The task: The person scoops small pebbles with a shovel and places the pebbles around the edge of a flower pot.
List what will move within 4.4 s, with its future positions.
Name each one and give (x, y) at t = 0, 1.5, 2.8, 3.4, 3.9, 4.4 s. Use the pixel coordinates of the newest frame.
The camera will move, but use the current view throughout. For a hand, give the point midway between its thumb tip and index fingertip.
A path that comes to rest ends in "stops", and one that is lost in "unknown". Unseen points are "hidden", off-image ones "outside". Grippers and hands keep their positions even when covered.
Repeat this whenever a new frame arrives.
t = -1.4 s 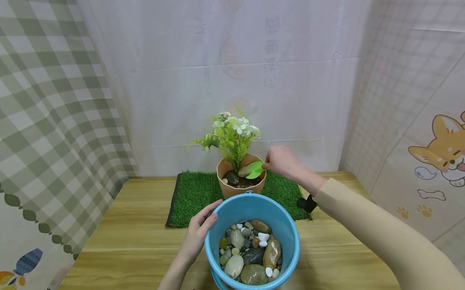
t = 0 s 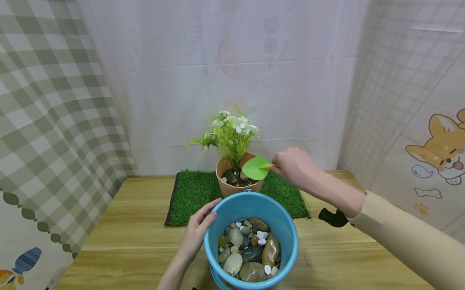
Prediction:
green toy shovel with yellow handle: (259, 168) (258, 228) (247, 249) (245, 247) (245, 244) (245, 232)
pale cream oval stone: (233, 264) (233, 264) (232, 262) (229, 257) (228, 253) (229, 240)
right hand: (271, 173) (274, 232) (254, 250) (254, 246) (256, 241) (255, 233)

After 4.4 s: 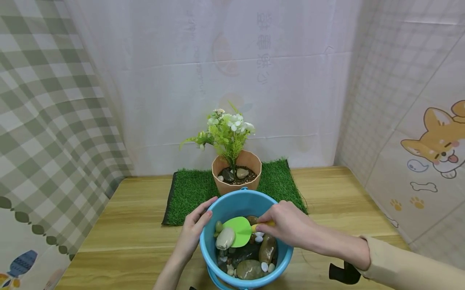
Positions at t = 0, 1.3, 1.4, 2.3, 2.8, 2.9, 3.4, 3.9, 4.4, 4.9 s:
green toy shovel with yellow handle: (241, 230) (247, 222) (249, 221) (263, 178) (258, 165) (257, 165) (250, 171) (245, 174) (245, 176) (246, 171)
pale cream oval stone: (225, 238) (228, 229) (231, 226) (245, 179) (241, 166) (240, 166) (236, 174) (232, 180) (233, 183) (233, 184)
right hand: (251, 231) (264, 223) (267, 222) (282, 180) (274, 165) (272, 166) (262, 170) (253, 173) (250, 175) (254, 170)

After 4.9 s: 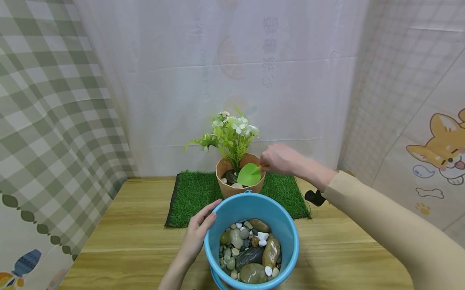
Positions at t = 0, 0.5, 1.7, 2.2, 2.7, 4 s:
green toy shovel with yellow handle: (251, 173) (254, 166) (260, 196) (265, 214) (263, 213) (268, 221)
right hand: (258, 172) (267, 167) (278, 198) (284, 214) (283, 222) (279, 218)

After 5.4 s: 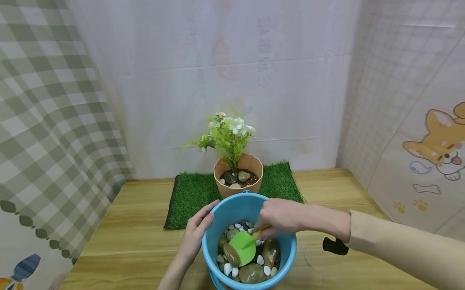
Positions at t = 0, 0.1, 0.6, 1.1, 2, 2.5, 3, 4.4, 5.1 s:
green toy shovel with yellow handle: (245, 245) (243, 245) (243, 247) (245, 248) (248, 248) (250, 244) (255, 233) (268, 169) (260, 164)
brown oblong stone: (232, 255) (231, 255) (233, 256) (235, 258) (234, 255) (233, 249) (238, 235) (255, 165) (249, 162)
small white pebble: (227, 268) (227, 268) (227, 268) (227, 268) (228, 270) (225, 263) (229, 249) (248, 169) (242, 165)
right hand: (255, 239) (253, 243) (255, 248) (256, 249) (259, 240) (262, 236) (270, 227) (281, 170) (269, 165)

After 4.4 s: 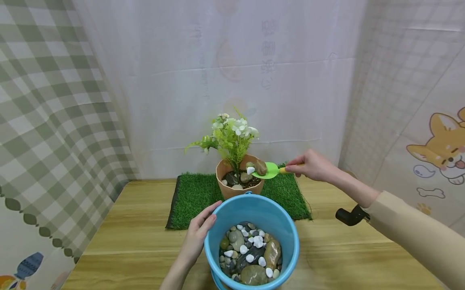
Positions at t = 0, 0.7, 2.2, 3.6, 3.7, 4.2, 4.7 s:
green toy shovel with yellow handle: (270, 170) (263, 165) (262, 163) (262, 212) (262, 217) (269, 241) (267, 250)
brown oblong stone: (258, 166) (252, 163) (251, 181) stops
right hand: (284, 171) (271, 166) (272, 168) (278, 219) (279, 222) (282, 239) (276, 245)

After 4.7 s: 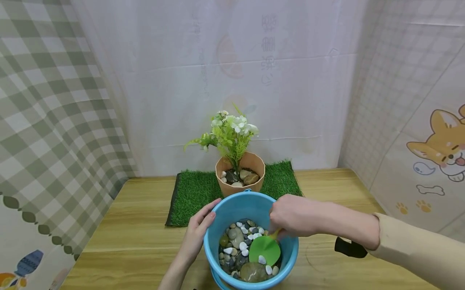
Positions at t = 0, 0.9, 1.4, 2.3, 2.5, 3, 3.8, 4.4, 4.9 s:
green toy shovel with yellow handle: (267, 248) (264, 252) (259, 256) (258, 255) (258, 255) (254, 249) (252, 245) (260, 227) (266, 199)
large olive-brown flat stone: (253, 271) (251, 272) (249, 272) (248, 272) (248, 272) (240, 266) (233, 258) (241, 235) (246, 201)
small white pebble: (262, 259) (260, 262) (256, 262) (255, 262) (255, 262) (248, 256) (246, 249) (253, 229) (258, 200)
right hand: (276, 243) (268, 250) (266, 254) (262, 251) (261, 250) (261, 240) (265, 235) (275, 221) (282, 195)

